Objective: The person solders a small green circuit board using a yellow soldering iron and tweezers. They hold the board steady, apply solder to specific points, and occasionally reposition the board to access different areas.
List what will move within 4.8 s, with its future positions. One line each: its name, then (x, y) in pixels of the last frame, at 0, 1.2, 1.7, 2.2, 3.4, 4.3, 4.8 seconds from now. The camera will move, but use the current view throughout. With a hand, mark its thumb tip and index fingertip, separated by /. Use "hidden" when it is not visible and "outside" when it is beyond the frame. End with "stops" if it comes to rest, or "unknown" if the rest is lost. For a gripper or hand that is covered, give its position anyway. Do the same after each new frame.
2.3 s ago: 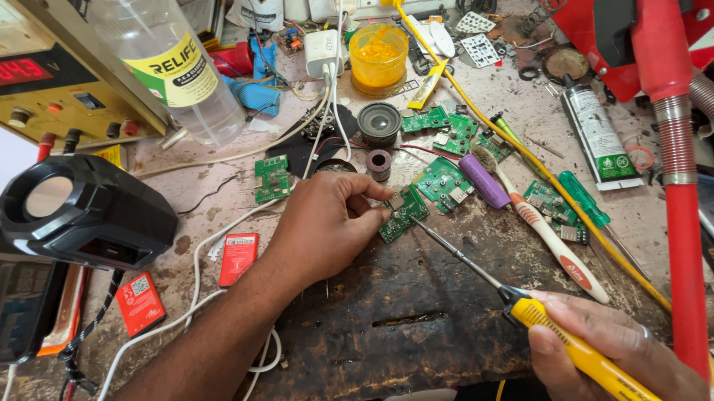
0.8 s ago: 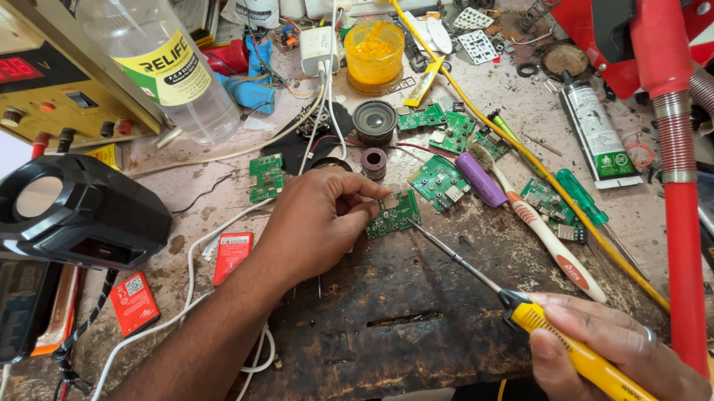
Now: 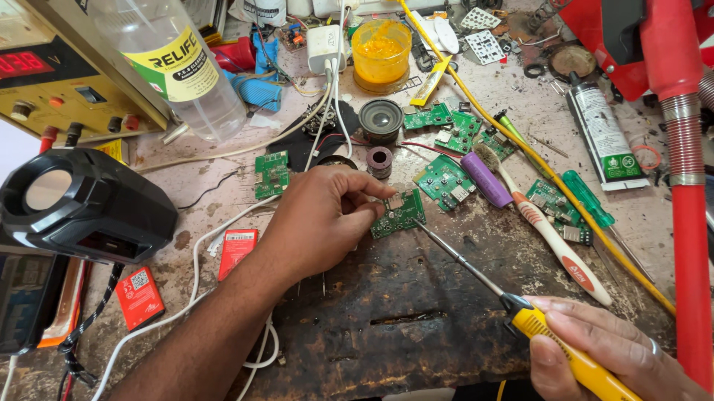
yellow soldering iron: (532, 322) (534, 317) (534, 319) (534, 318) (548, 322) (549, 317) (553, 315)
right hand: (542, 324)/(560, 312) (548, 326)/(566, 309) (546, 324)/(563, 306) (544, 324)/(565, 312) (555, 329)/(568, 307) (567, 323)/(588, 313) (565, 323)/(585, 305)

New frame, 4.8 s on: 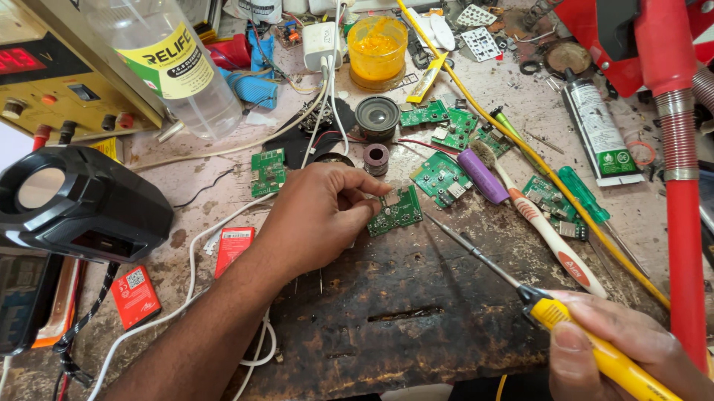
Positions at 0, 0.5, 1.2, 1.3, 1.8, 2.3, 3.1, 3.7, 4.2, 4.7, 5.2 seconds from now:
yellow soldering iron: (551, 313) (547, 315) (555, 321) (550, 324) (540, 320) (540, 321) (545, 322) (533, 322) (536, 322) (538, 322) (529, 321)
left hand: (367, 209)/(382, 191) (371, 207)/(384, 190) (374, 211)/(382, 195) (377, 212)/(382, 197) (379, 216)/(380, 200) stops
right hand: (563, 321)/(583, 303) (563, 320)/(583, 312) (572, 328)/(586, 312) (557, 330)/(569, 307) (551, 327)/(573, 310) (551, 326)/(573, 309) (555, 327)/(576, 309) (548, 322)/(566, 315) (548, 324)/(568, 317) (548, 326)/(571, 317) (538, 326)/(560, 313)

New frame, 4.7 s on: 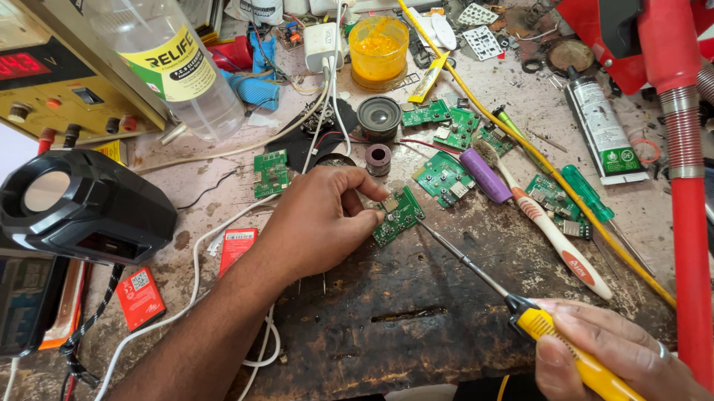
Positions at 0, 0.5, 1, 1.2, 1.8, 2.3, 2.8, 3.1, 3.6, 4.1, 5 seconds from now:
small green circuit board: (398, 216) (398, 215) (398, 216) (399, 215) (370, 184) (374, 159) (344, 160) (311, 122) (363, 167) (304, 106) (329, 119)
yellow soldering iron: (537, 323) (527, 322) (541, 323) (534, 320) (570, 254) (555, 259) (580, 255) (576, 206) (605, 289) (540, 180) (523, 138)
left hand: (376, 219)/(378, 201) (375, 219)/(377, 201) (376, 220)/(376, 202) (375, 220)/(375, 203) (344, 196)/(352, 182) (346, 157)/(359, 137) (324, 155)/(335, 140) (284, 121)/(288, 102) (340, 158)/(346, 138) (271, 107)/(274, 88) (299, 115)/(304, 97)
right hand: (546, 327)/(569, 318) (537, 327)/(558, 314) (548, 327)/(570, 313) (545, 326)/(566, 315) (592, 265)/(603, 258) (570, 259)/(585, 257) (586, 240)/(593, 222) (564, 245)/(586, 213) (605, 281)/(627, 247) (535, 228)/(558, 185) (485, 141)/(503, 77)

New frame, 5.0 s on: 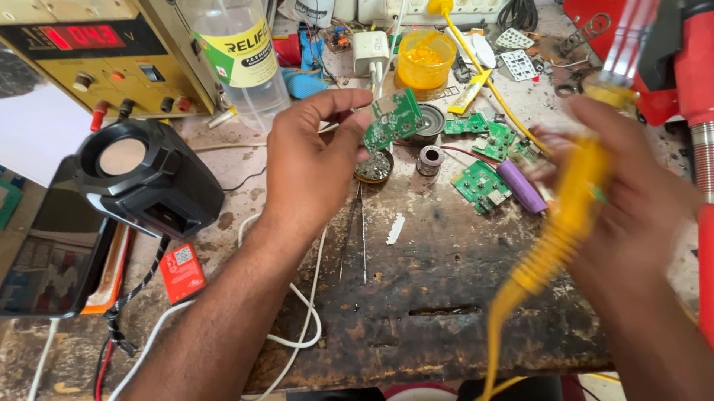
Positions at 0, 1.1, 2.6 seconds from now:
small green circuit board: (393, 120) (404, 208) (407, 206)
yellow soldering iron: (591, 156) (543, 271) (549, 303)
left hand: (367, 114)/(371, 97) (386, 206)/(382, 196) (385, 204)/(385, 192)
right hand: (550, 155)/(579, 98) (565, 286)/(587, 279) (573, 322)/(583, 315)

